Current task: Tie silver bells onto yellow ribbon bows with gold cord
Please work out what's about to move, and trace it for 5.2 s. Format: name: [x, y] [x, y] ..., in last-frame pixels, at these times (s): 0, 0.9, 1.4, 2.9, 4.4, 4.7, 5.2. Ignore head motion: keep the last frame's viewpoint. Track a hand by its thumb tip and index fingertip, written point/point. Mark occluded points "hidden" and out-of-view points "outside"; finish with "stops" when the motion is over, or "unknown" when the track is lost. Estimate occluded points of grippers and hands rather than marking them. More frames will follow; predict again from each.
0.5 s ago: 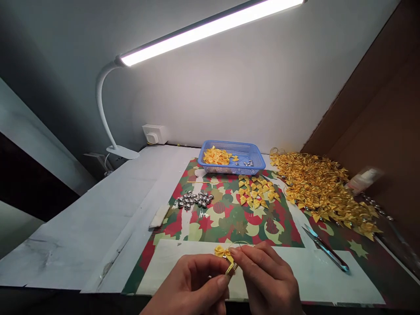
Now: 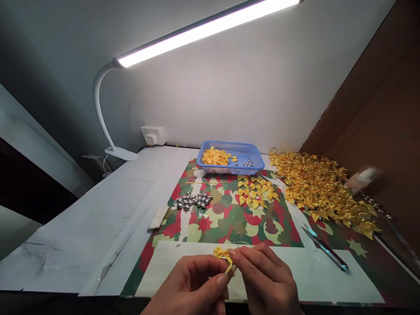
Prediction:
left hand: [235, 274]/[235, 282] [232, 281]/[234, 281] [234, 274]/[238, 286] [229, 269]/[235, 283] [221, 266]/[223, 278] [219, 265]/[221, 279] [226, 273]/[230, 289]
right hand: [244, 266]/[230, 252] [235, 273]/[236, 285] [236, 271]/[238, 282] [239, 268]/[238, 278] [241, 251]/[234, 258] [236, 256]/[232, 266] [239, 261]/[229, 266]

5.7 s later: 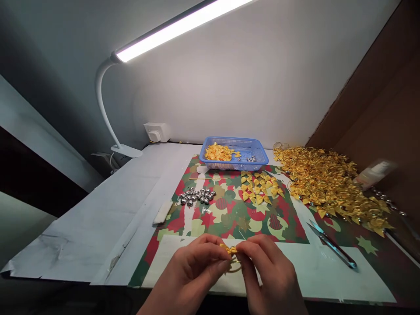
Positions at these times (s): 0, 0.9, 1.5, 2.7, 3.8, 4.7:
yellow ribbon bow with silver bell and gold cord: [230, 251] [233, 254] [232, 256] [232, 261] [232, 257] [232, 254]
left hand: [232, 260]/[237, 273] [231, 261]/[238, 279] [229, 261]/[235, 281] [231, 263]/[234, 289] [230, 264]/[235, 278] [225, 262]/[229, 278]
right hand: [244, 252]/[235, 253] [241, 260]/[236, 268] [241, 260]/[233, 267] [243, 262]/[234, 272] [244, 260]/[239, 273] [242, 259]/[235, 270]

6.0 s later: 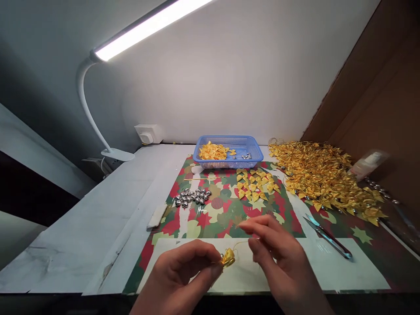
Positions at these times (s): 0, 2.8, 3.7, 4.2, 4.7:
yellow ribbon bow with silver bell and gold cord: [227, 258] [208, 265] [214, 265] [217, 264] [218, 258]
left hand: [227, 264]/[225, 266] [206, 267]/[192, 268] unknown
right hand: [247, 238]/[234, 232] [284, 193]/[275, 190] unknown

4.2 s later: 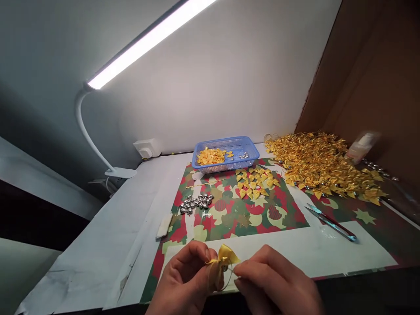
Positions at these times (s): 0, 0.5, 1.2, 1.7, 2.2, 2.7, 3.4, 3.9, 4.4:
yellow ribbon bow with silver bell and gold cord: [222, 261] [223, 256] [225, 250] [226, 255] [228, 257] [229, 256] [225, 247] [204, 229] [222, 254]

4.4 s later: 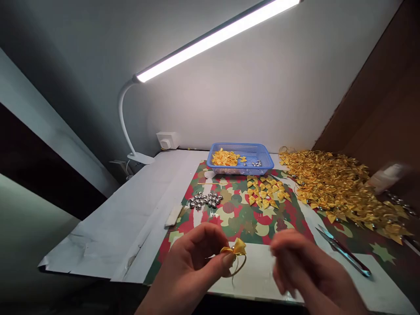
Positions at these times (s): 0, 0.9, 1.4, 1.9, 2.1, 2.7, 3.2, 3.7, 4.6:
yellow ribbon bow with silver bell and gold cord: [235, 250] [240, 246] [237, 246] [234, 240] [235, 241] [232, 240] [233, 239] [233, 238] [233, 243]
left hand: [239, 248]/[231, 251] [227, 251]/[238, 254] [237, 248]/[237, 246] [235, 246]/[230, 238] [235, 246]/[227, 240] [233, 238]/[224, 235] [232, 236]/[224, 236] [233, 237]/[225, 236] [233, 244]/[227, 240]
right hand: [275, 250]/[265, 252] [241, 246]/[240, 262] [245, 249]/[241, 264] [266, 251]/[260, 247] [254, 260]/[244, 267] [245, 257]/[237, 260] [246, 256]/[238, 258] [246, 254]/[237, 257] [249, 250]/[236, 253]

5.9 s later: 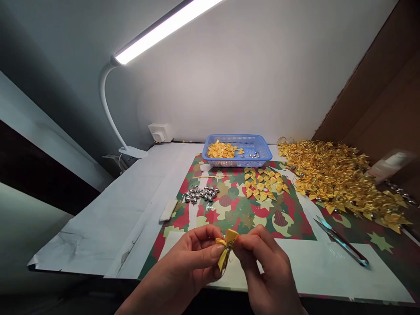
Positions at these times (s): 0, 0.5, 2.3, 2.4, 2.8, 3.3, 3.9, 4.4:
yellow ribbon bow with silver bell and gold cord: [227, 244] [228, 245] [216, 230] [223, 242] [229, 248] [230, 248] [232, 241] [232, 234]
left hand: [227, 246]/[222, 240] [226, 247]/[222, 240] [218, 231]/[215, 224] [223, 240]/[221, 227] [230, 250]/[230, 234] [227, 252]/[236, 243] [225, 248]/[225, 232] [227, 239]/[235, 237]

